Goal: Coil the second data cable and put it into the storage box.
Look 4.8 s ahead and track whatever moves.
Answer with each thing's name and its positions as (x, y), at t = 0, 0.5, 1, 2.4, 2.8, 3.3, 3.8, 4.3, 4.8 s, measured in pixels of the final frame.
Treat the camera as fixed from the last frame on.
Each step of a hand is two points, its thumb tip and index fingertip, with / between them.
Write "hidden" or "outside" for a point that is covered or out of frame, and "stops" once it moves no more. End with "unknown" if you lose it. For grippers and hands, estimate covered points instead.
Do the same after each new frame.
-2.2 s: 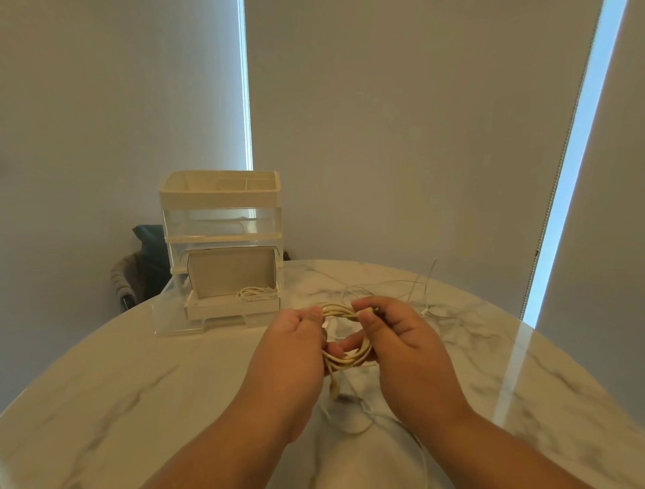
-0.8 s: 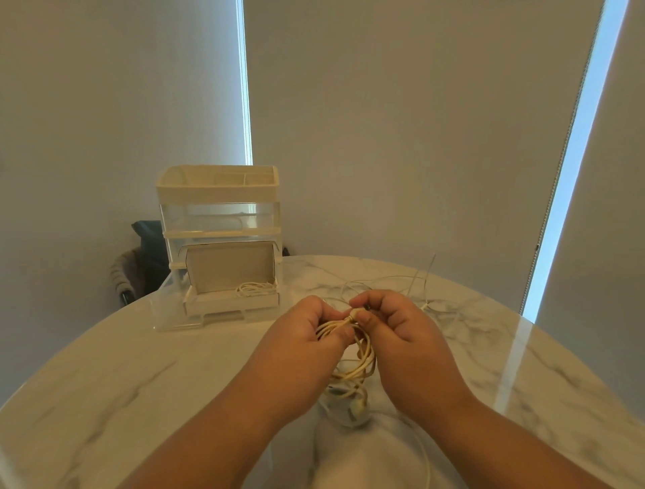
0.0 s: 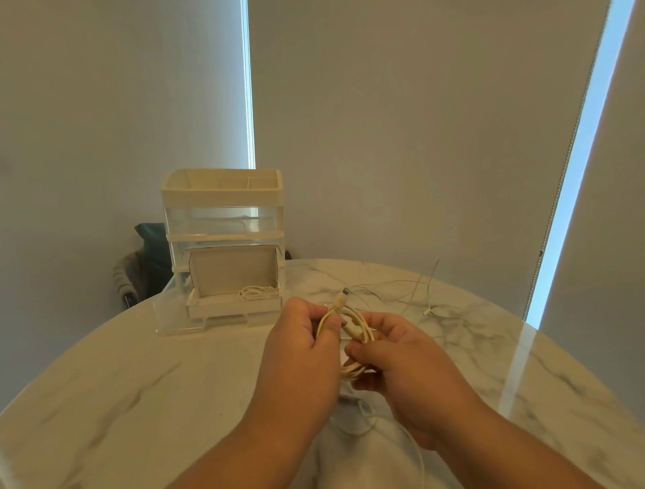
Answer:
coiled cream data cable: (348, 341) (352, 342) (344, 343) (345, 336) (342, 342) (351, 347) (356, 354) (362, 348) (363, 341)
left hand: (335, 309)/(337, 312) (335, 311)/(339, 313) (321, 316)/(337, 306) (319, 309)/(331, 305) (316, 313)/(322, 308) (329, 314)/(337, 310) (335, 319)/(341, 320) (318, 298)/(329, 326) (298, 315)/(307, 321)
right hand: (347, 350)/(342, 326) (348, 342)/(352, 308) (362, 315)/(352, 320) (345, 346)/(349, 311) (354, 341)/(350, 315) (349, 350)/(342, 336) (349, 345)/(331, 329) (369, 325)/(356, 318) (374, 321)/(362, 311)

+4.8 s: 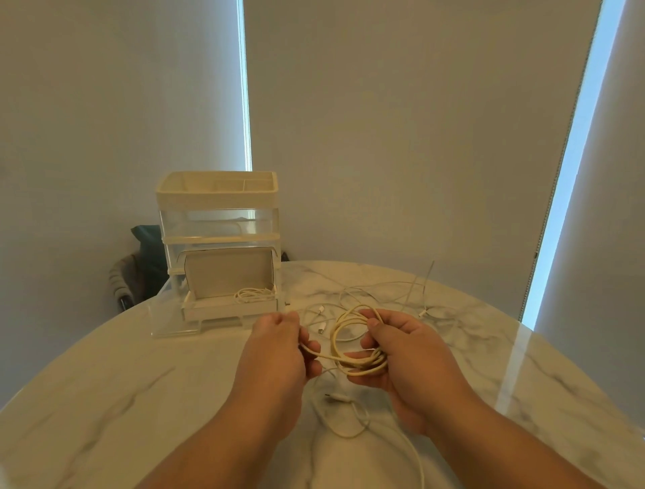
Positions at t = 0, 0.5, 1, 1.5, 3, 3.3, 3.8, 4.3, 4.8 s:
coiled cream data cable: (357, 343) (349, 353) (342, 353) (338, 341) (342, 334) (339, 343) (330, 348) (327, 363) (343, 349)
left hand: (292, 318)/(301, 324) (345, 357)/(348, 345) (340, 329)/(342, 326) (283, 300)/(297, 307) (352, 349)/(336, 327) (325, 311)/(323, 316) (307, 296)/(312, 321) (293, 303)/(307, 328) (319, 321)/(335, 325)
right hand: (368, 323)/(356, 313) (356, 329)/(344, 324) (344, 338)/(334, 350) (352, 330)/(340, 331) (358, 320)/(355, 327) (363, 313)/(357, 318) (336, 345)/(337, 330) (331, 330)/(316, 346) (354, 325)/(335, 335)

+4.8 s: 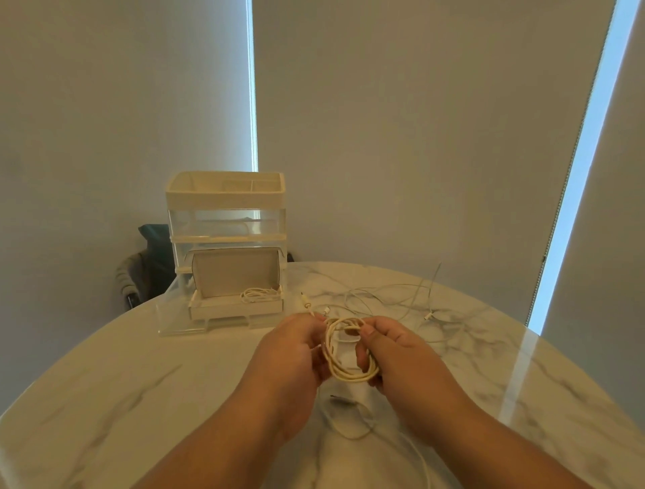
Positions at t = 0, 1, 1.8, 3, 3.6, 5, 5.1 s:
coiled cream data cable: (351, 350) (353, 352) (351, 345) (366, 355) (357, 355) (364, 335) (363, 336)
left hand: (327, 322)/(342, 326) (340, 335)/(338, 325) (336, 327)/(328, 316) (367, 355)/(365, 348) (347, 354)/(354, 359) (340, 323)/(351, 354) (340, 325)/(352, 353)
right hand: (362, 326)/(343, 336) (361, 327)/(348, 320) (362, 339)/(352, 322) (369, 319)/(360, 318) (363, 320)/(352, 322) (372, 319)/(355, 307) (377, 322)/(358, 306)

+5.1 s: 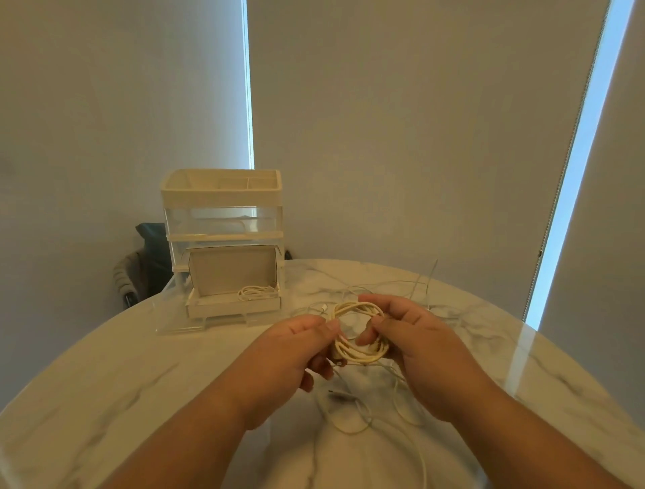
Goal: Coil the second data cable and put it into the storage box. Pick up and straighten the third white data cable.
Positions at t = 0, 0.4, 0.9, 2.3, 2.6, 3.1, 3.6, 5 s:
coiled cream data cable: (359, 333) (368, 324) (341, 319) (211, 277) (208, 289) (212, 294) stops
left hand: (336, 322)/(348, 350) (330, 331)/(336, 320) (327, 324)/(332, 319) (187, 266)/(192, 260) (191, 283)/(199, 283) (177, 283)/(196, 283) (233, 281)/(252, 280) (331, 399)/(331, 393)
right hand: (373, 318)/(354, 302) (387, 324)/(369, 312) (368, 327)/(363, 287) (209, 289)/(225, 279) (213, 293)/(226, 293) (227, 270)/(228, 274) (300, 271)/(294, 272) (401, 335)/(387, 341)

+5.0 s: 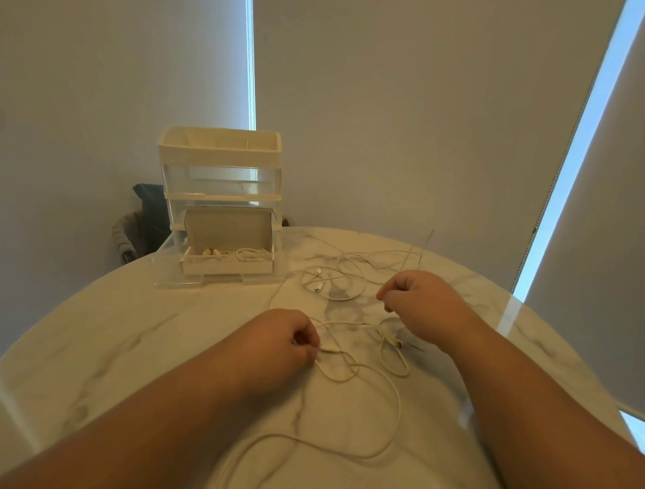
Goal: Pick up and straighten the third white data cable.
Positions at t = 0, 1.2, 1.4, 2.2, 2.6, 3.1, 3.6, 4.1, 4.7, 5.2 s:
white USB data cable: (368, 326) (357, 253) (358, 258) (314, 272) (338, 250) (332, 256) (339, 258) (339, 246) (360, 219) (369, 244)
long off-white cable: (368, 456) (368, 456) (368, 456) (253, 383) (256, 386) (250, 361) (257, 361) (299, 372) stops
left hand: (321, 349)/(321, 344) (276, 290)/(280, 283) (264, 295)/(269, 295) (263, 292)/(265, 291) (276, 312)/(275, 300) (257, 308)/(256, 303) (284, 318)/(273, 306) (247, 256)/(247, 263) (267, 267)/(260, 255) (320, 305)/(314, 294)
right hand: (392, 295)/(377, 300) (400, 260)/(389, 273) (414, 261)/(401, 270) (326, 311)/(343, 323) (356, 280)/(363, 293) (350, 286)/(360, 305) (355, 282)/(359, 301) (375, 255)/(374, 271) (401, 240)/(395, 269) (382, 244)/(361, 275)

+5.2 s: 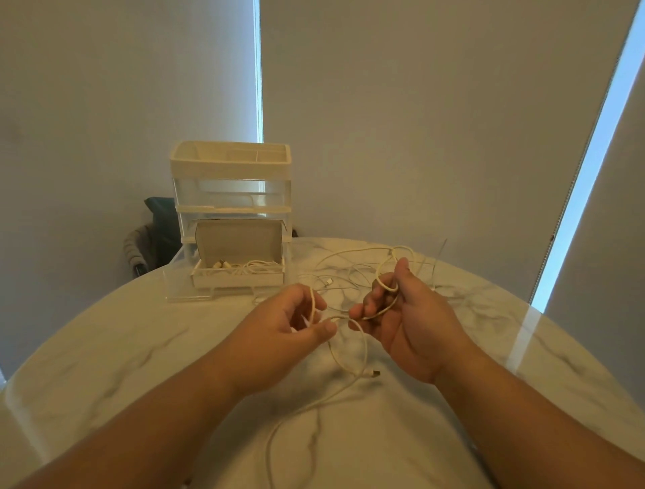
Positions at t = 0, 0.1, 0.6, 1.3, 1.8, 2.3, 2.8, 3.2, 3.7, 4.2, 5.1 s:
white USB data cable: (383, 257) (382, 256) (382, 238) (380, 234) (400, 266) (341, 292) (317, 283) (341, 279) (343, 247) (350, 302) (339, 309)
long off-white cable: (302, 409) (302, 409) (293, 398) (324, 430) stops
left hand: (333, 321)/(327, 309) (334, 329)/(330, 318) (307, 298)/(292, 313) (178, 234)/(185, 239) (274, 296)/(273, 298) (339, 299)/(350, 293) (314, 268)/(341, 272) (337, 277)/(368, 280) (243, 234)/(269, 248) (304, 269)/(320, 276) (316, 277)/(311, 250)
right hand: (396, 257)/(375, 289) (396, 258)/(373, 291) (408, 246)/(404, 288) (464, 243)/(443, 256) (429, 248)/(404, 260) (353, 309)/(326, 338) (333, 303)/(326, 274) (313, 306)/(330, 276) (386, 262)/(372, 268) (376, 266)/(363, 272) (338, 334)/(342, 276)

